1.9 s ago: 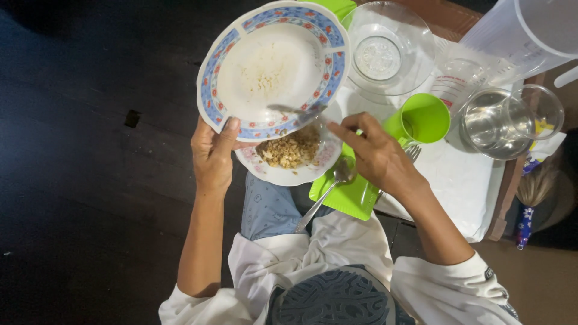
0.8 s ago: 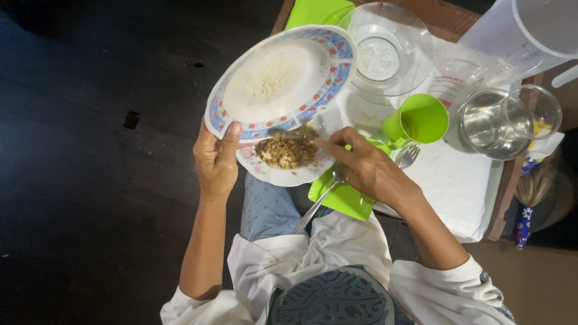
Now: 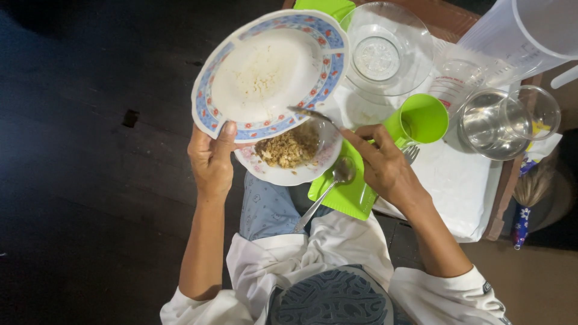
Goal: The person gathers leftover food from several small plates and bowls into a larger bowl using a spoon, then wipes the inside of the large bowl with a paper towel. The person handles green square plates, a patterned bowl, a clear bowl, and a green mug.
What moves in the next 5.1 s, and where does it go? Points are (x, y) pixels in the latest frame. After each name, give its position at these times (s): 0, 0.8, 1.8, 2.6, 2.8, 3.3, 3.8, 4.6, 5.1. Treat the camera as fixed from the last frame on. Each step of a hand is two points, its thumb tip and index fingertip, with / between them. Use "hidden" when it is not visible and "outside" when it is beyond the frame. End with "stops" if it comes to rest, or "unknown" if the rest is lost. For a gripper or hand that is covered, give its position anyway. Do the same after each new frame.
white bowl with blue floral rim: (270, 77) (265, 93) (286, 163) (265, 137) (244, 81) (246, 65) (256, 71) (380, 210) (452, 225)
metal spoon: (331, 123) (330, 135) hidden (335, 118) (348, 111) (341, 118) (312, 154) (515, 234) (509, 253)
left hand: (226, 122)/(219, 101) (221, 125)/(216, 111) (236, 138)/(240, 124) (222, 123)/(217, 112) (213, 115)/(200, 99) (221, 119)/(209, 101) (226, 126)/(218, 108) (310, 226)/(311, 227) (405, 236)/(401, 218)
right hand: (363, 150)/(342, 134) (359, 149)/(341, 138) (351, 147)/(335, 151) (360, 131)/(347, 118) (368, 127)/(358, 113) (366, 138)/(350, 123) (344, 166)/(323, 157) (527, 265)/(522, 246) (516, 283)/(517, 262)

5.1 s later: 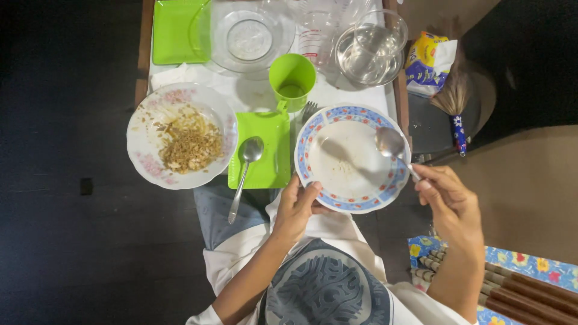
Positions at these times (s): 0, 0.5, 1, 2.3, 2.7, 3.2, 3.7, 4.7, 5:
white bowl with blue floral rim: (352, 158) (352, 143) (349, 141) (325, 141) stops
metal spoon: (404, 162) (380, 157) (370, 154) (205, 162) (202, 170) stops
crumpled white paper towel: (178, 76) (178, 76) (178, 76) (178, 76) (178, 76) (178, 76) (178, 78) (165, 52) (221, 150)
left hand: (318, 185)/(318, 171) (319, 171)/(313, 157) (319, 189)/(302, 167) (197, 223)/(206, 214) (179, 218)/(189, 210) (127, 159)/(133, 152) (126, 191)/(135, 181) (130, 215)/(137, 203) (176, 225)/(151, 196)
right hand: (422, 185)/(416, 166) (400, 175)/(393, 162) (390, 172)/(380, 160) (202, 187)/(191, 162) (199, 190)/(187, 167) (213, 136)/(202, 118) (186, 67)/(174, 63) (176, 39)/(190, 39) (233, 138)/(236, 135)

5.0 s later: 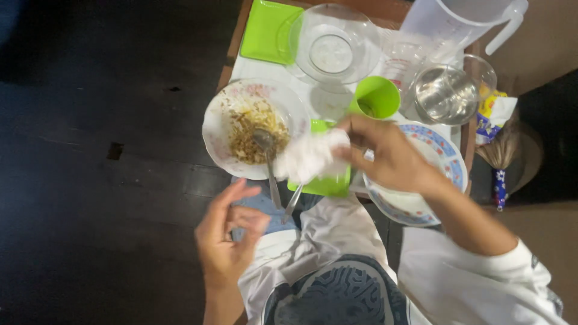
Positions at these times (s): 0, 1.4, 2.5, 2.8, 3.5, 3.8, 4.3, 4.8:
white bowl with blue floral rim: (416, 173) (435, 183) (413, 223) (407, 222) (401, 216) (409, 221) (408, 219) (396, 206)
crumpled white paper towel: (311, 155) (456, 226) (437, 202) (393, 203) (375, 210) (374, 194) (394, 184) (407, 184)
left hand: (263, 218)/(243, 184) (394, 196)/(365, 174) (364, 233)/(356, 211) (355, 234)/(348, 208) (350, 235)/(344, 205) (358, 238)/(349, 208) (356, 237)/(349, 206) (341, 228)/(336, 199)
right hand: (336, 148)/(337, 146) (461, 225)/(469, 207) (444, 212)/(443, 191) (381, 239)/(370, 211) (372, 228)/(360, 220) (371, 209)/(363, 203) (392, 200)/(382, 189) (408, 200)/(395, 190)

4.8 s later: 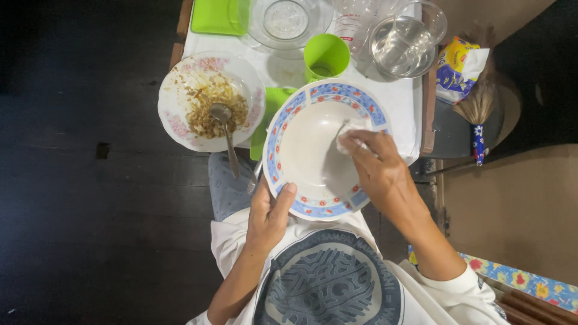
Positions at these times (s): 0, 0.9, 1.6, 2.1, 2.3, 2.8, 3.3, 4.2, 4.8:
white bowl with blue floral rim: (326, 149) (311, 138) (310, 143) (318, 153) (334, 166) (327, 164) (314, 160) (309, 152) (300, 150)
crumpled white paper towel: (353, 134) (299, 170) (301, 179) (309, 158) (302, 144) (336, 100) (346, 107) (287, 153) (318, 142)
left hand: (292, 185)/(288, 158) (285, 179)/(273, 151) (282, 176)/(269, 151) (287, 185)/(278, 158) (298, 193)/(292, 164) (295, 192)/(290, 162) (280, 186)/(287, 167) (276, 182)/(273, 160) (264, 180)/(261, 157)
right hand: (355, 150)/(342, 141) (304, 188)/(291, 184) (306, 196)/(287, 194) (314, 169)/(300, 162) (310, 150)/(296, 139) (341, 105)/(329, 95) (349, 117)/(335, 107) (290, 165)/(281, 162) (322, 166)/(309, 154)

